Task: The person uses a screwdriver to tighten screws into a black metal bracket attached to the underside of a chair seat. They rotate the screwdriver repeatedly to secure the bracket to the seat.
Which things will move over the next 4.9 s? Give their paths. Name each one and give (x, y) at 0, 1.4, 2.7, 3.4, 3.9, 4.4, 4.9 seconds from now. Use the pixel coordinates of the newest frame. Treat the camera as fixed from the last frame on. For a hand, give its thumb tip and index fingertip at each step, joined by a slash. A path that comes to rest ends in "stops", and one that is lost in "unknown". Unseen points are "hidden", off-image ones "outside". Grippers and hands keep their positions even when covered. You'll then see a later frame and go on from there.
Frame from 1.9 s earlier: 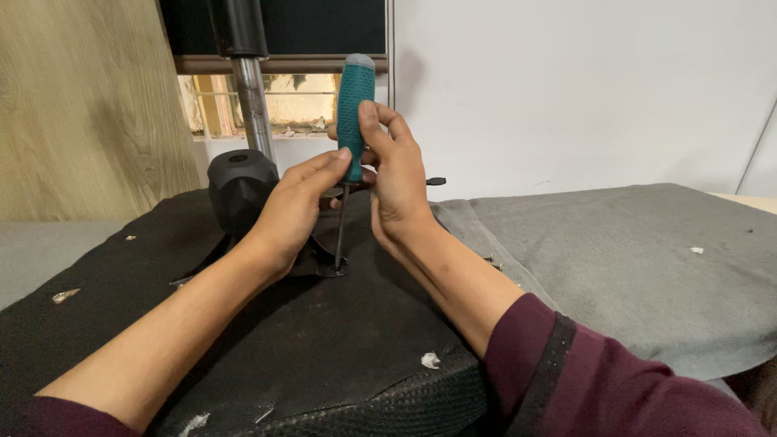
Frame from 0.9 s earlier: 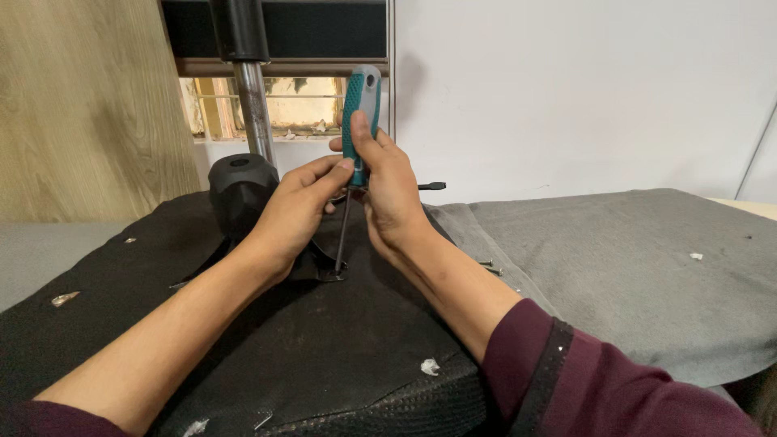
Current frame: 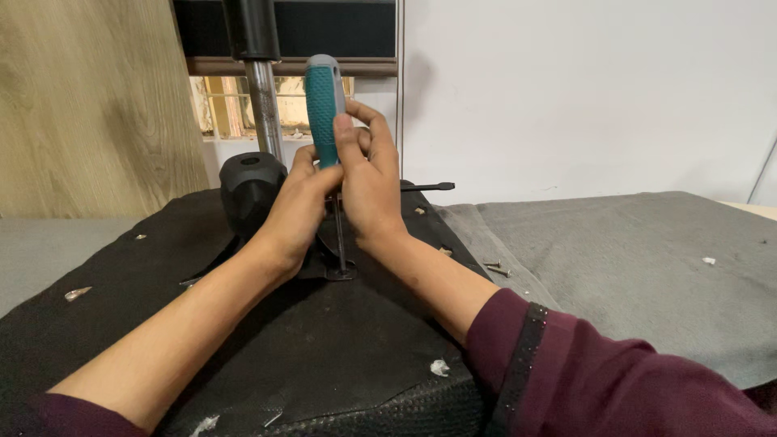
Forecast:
teal and grey screwdriver: (327, 148) (357, 157) (365, 159) (351, 152) (359, 151) stops
left hand: (341, 164)/(339, 152) (349, 159)/(363, 162) (353, 162)/(363, 171) (350, 159)/(370, 173) (355, 159)/(372, 179) (351, 160)/(368, 168) (362, 163)/(368, 180)
right hand: (344, 118)/(339, 111) (366, 109)/(349, 127) (385, 112)/(371, 120) (369, 110)/(359, 109) (367, 108)/(354, 111) (359, 107)/(348, 120) (357, 106)/(351, 115)

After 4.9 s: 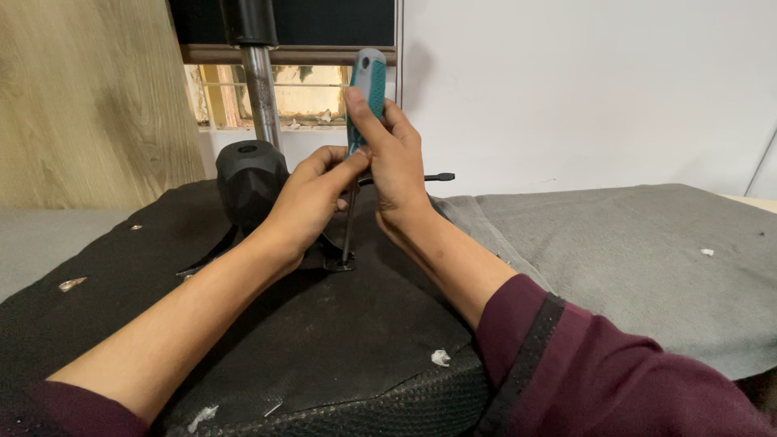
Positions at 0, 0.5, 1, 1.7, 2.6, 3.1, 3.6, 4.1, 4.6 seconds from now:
left hand: (362, 149)/(368, 167) (357, 152)/(364, 160) (361, 151)/(370, 161) (342, 142)/(368, 157) (360, 152)/(365, 156) (353, 144)/(371, 159) (350, 144)/(369, 165) (360, 150)/(359, 164) (357, 147)/(366, 160)
right hand: (357, 90)/(350, 100) (358, 92)/(349, 114) (360, 90)/(355, 104) (375, 88)/(373, 81) (378, 92)/(364, 88) (380, 91)/(376, 85) (365, 87)/(362, 108) (360, 89)/(346, 102) (361, 88)/(355, 101)

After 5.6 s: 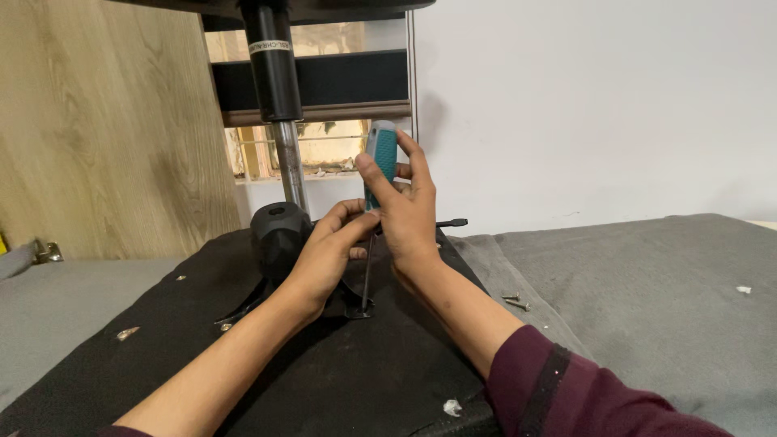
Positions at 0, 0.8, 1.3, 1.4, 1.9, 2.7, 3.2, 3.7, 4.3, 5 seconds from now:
left hand: (369, 214)/(379, 212) (368, 203)/(388, 214) (374, 213)/(377, 211) (366, 206)/(378, 204) (361, 205)/(384, 210) (360, 206)/(382, 216) (361, 206)/(385, 218) (358, 203)/(383, 212) (368, 208)/(379, 212) (366, 207)/(383, 216)
right hand: (366, 159)/(391, 132) (387, 147)/(379, 137) (377, 149)/(375, 144) (382, 149)/(378, 146) (386, 150)/(380, 142) (386, 150)/(386, 141) (391, 154)/(384, 145) (381, 149)/(366, 143) (364, 154)/(367, 145) (380, 154)/(374, 145)

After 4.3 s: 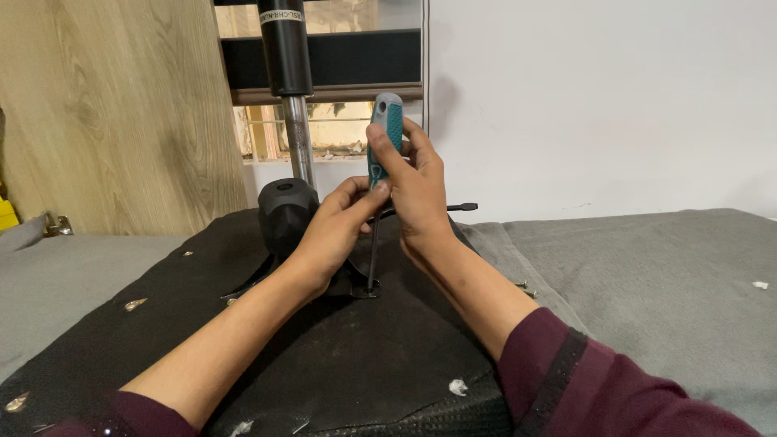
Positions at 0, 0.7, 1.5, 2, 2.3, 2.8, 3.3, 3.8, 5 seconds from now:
left hand: (379, 186)/(391, 191) (378, 184)/(394, 195) (379, 186)/(394, 195) (368, 172)/(396, 184) (377, 186)/(395, 194) (382, 187)/(395, 188) (379, 185)/(391, 188) stops
right hand: (378, 129)/(380, 121) (394, 129)/(387, 121) (399, 129)/(387, 117) (394, 128)/(383, 116) (376, 136)/(381, 126) (377, 138)/(387, 130) (398, 131)/(388, 132) (399, 127)/(388, 130) (388, 131)/(374, 137)

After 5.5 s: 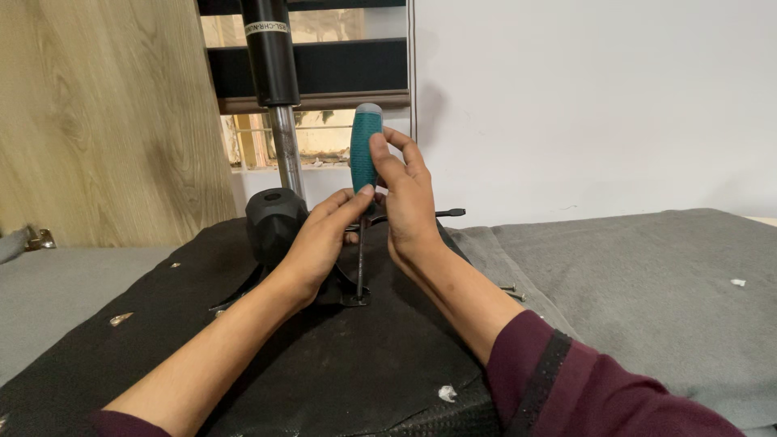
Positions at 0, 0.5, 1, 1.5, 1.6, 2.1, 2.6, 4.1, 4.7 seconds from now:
left hand: (365, 190)/(381, 207) (361, 189)/(383, 201) (371, 193)/(382, 205) (368, 193)/(379, 200) (358, 185)/(383, 195) (352, 183)/(383, 190) (360, 187)/(382, 194) stops

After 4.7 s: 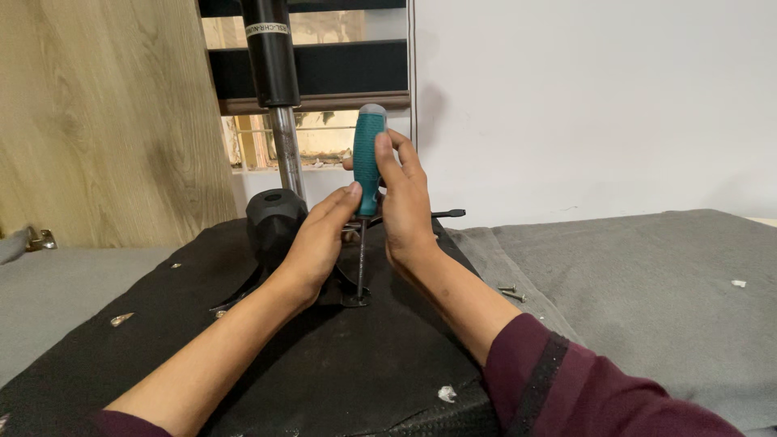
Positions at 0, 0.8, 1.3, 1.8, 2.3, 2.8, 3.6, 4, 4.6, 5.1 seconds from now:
left hand: (355, 188)/(378, 196) (359, 185)/(385, 196) (366, 188)/(384, 202) (374, 195)/(380, 200) (368, 192)/(377, 196) (368, 194)/(378, 205) (369, 192)/(383, 209) (370, 194)/(386, 205) (351, 189)/(378, 198) (365, 195)/(374, 198)

